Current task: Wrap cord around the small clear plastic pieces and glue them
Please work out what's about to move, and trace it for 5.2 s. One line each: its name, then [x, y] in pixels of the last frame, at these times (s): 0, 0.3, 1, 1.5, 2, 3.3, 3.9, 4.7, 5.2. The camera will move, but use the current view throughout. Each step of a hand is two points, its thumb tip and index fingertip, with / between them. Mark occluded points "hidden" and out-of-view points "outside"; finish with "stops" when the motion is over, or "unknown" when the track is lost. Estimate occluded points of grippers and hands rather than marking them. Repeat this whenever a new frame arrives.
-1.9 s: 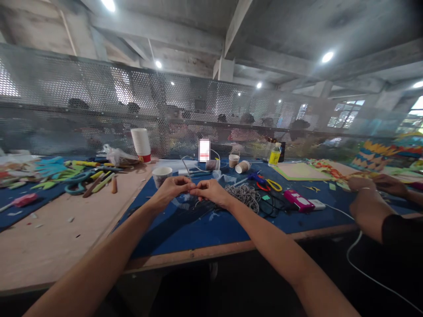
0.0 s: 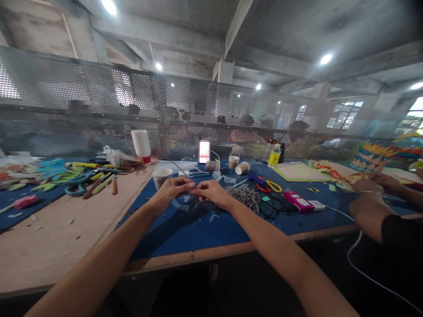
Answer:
short gray cord-wrapped strand: [187, 178] [189, 178] [186, 177] [188, 177] [190, 178] [185, 178] [191, 179] [198, 185] [197, 183]
right hand: [192, 192]/[196, 195] [192, 191]/[197, 196] [192, 192]/[196, 196] [192, 191]/[196, 194] [192, 191]/[198, 195] [191, 192]/[197, 196] [192, 192]/[198, 196] [194, 188]/[198, 194] [198, 181]/[200, 186]

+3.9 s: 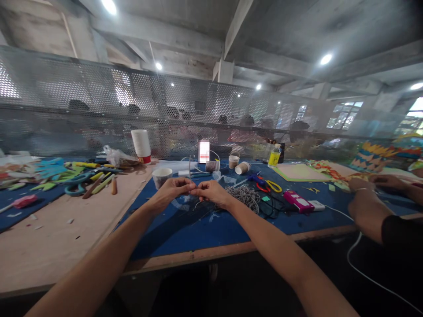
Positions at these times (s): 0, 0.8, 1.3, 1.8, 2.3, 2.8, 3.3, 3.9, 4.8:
short gray cord-wrapped strand: [190, 179] [198, 185] [197, 183] [194, 180] [197, 181] [193, 180] [194, 179] [195, 172] [191, 176]
left hand: [195, 187]/[194, 189] [193, 187]/[200, 186] [196, 187]/[195, 187] [193, 181]/[194, 179] [195, 186]/[196, 186] [193, 183]/[193, 181] [192, 182]/[193, 179] [185, 176]/[185, 172] [189, 179]/[189, 174]
right hand: [192, 192]/[197, 196] [193, 189]/[198, 194] [198, 181]/[200, 186] [196, 182]/[195, 184] [198, 180]/[199, 182] [195, 184]/[193, 184] [195, 184]/[194, 185] [212, 166]/[211, 175] [194, 181]/[193, 179]

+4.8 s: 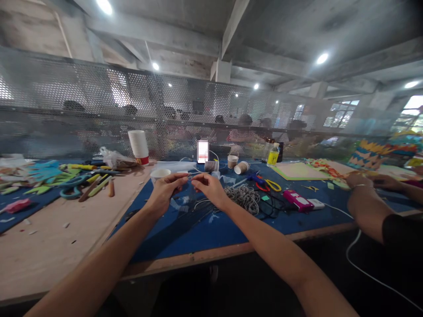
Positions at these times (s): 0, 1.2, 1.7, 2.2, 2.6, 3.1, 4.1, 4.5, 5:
short gray cord-wrapped strand: [190, 177] [193, 178] [188, 178] [191, 176] [195, 177] [200, 178] [204, 185] [201, 183] [203, 181]
left hand: [188, 179]/[188, 175] [192, 180]/[193, 177] [190, 181]/[196, 176] [192, 181]/[193, 174] [193, 184]/[196, 178] [195, 188]/[199, 187] [198, 202]/[206, 195] [198, 195]/[205, 193] [196, 190]/[205, 189]
right hand: [193, 182]/[192, 180] [195, 181]/[193, 182] [194, 175]/[192, 179] [195, 174]/[194, 177] [201, 172]/[199, 174] [208, 167]/[204, 170] [210, 168]/[205, 170] [204, 173]/[201, 175] [210, 167]/[207, 170]

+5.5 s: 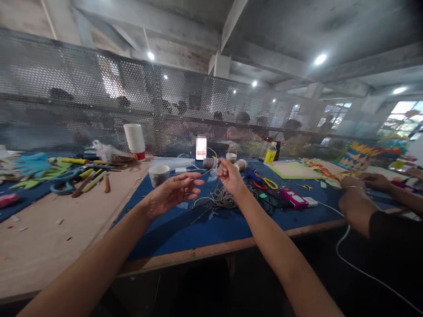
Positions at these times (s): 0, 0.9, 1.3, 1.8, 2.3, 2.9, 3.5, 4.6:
short gray cord-wrapped strand: [206, 173] [208, 171] [199, 180] [193, 176] [193, 174] [191, 175] [191, 175] [187, 175]
left hand: [191, 182]/[199, 175] [189, 184]/[202, 171] [195, 185]/[204, 185] [196, 182]/[197, 173] [193, 179]/[192, 173] [191, 178]/[191, 173] [190, 177]/[190, 172] [189, 176]/[188, 170]
right hand: [221, 159]/[220, 162] [221, 159]/[219, 162] [204, 172]/[200, 173] [197, 178]/[194, 178] stops

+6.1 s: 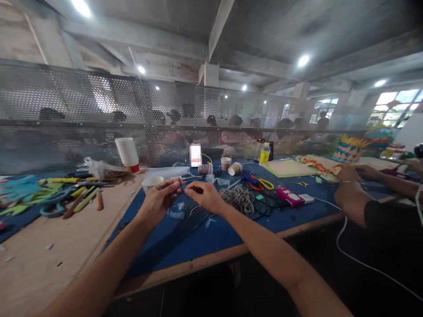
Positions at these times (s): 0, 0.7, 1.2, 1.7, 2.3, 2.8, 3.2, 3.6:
left hand: [180, 184]/[180, 180] [179, 184]/[180, 180] [177, 182]/[177, 179] [172, 181]/[172, 178] [171, 181]/[170, 176] [182, 188]/[182, 182] stops
right hand: [186, 191]/[185, 194] [187, 190]/[185, 194] [189, 187]/[187, 192] [202, 188]/[203, 195] [226, 197]/[226, 198] [200, 191]/[197, 183] [183, 189]/[184, 188] [184, 192]/[184, 191]

